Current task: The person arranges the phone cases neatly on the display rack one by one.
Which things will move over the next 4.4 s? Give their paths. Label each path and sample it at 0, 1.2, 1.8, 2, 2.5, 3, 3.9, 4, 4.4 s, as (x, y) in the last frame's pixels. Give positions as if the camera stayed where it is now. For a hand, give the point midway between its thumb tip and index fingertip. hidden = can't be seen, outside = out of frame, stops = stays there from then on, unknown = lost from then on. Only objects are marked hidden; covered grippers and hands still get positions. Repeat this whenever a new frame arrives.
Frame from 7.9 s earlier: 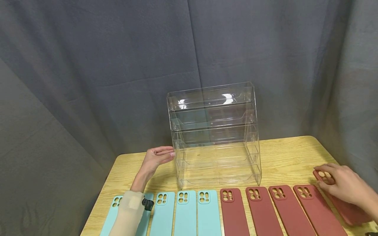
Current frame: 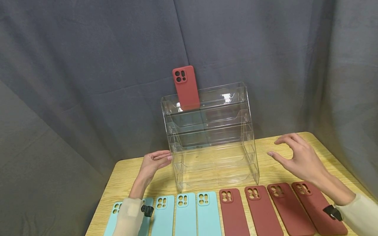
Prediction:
red phone case: (318, 208) (318, 208) (318, 209) (319, 209) (319, 209) (320, 209) (300, 180) (297, 175) (283, 154)
right hand: (268, 148) (289, 186) (289, 185) (289, 186) (289, 185) (289, 187) (275, 160) (272, 155) (262, 136)

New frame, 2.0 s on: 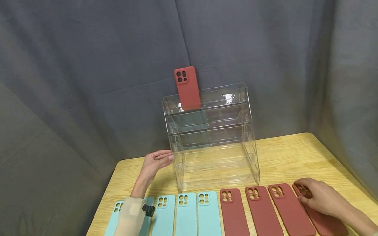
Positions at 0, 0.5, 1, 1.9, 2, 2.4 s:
red phone case: (319, 210) (319, 209) (320, 209) (300, 180) (297, 175) (284, 154)
right hand: (290, 186) (289, 186) (289, 188) (276, 160) (273, 156) (262, 136)

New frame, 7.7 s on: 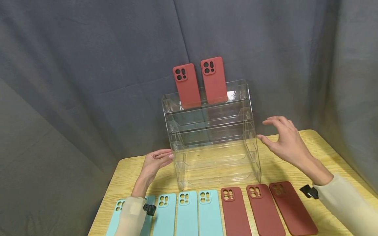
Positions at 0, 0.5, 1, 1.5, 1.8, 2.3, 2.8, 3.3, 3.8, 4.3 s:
red phone case: (292, 208) (292, 208) (292, 208) (292, 210) (293, 210) (296, 209) (296, 209) (295, 205) (287, 192) (274, 174)
right hand: (258, 130) (263, 163) (262, 183) (267, 189) (268, 189) (272, 188) (269, 187) (269, 182) (264, 169) (256, 153)

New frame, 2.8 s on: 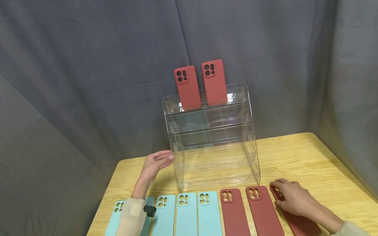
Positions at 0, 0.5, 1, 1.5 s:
red phone case: (295, 210) (294, 207) (286, 193) (273, 175)
right hand: (268, 189) (268, 184) (263, 170) (256, 154)

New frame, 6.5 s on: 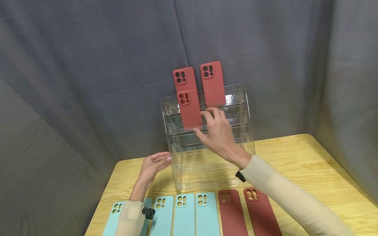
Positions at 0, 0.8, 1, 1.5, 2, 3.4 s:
red phone case: (262, 213) (262, 213) (262, 213) (262, 212) (261, 212) (255, 202)
right hand: (198, 122) (238, 187) (241, 196) (242, 195) (242, 194) (236, 179)

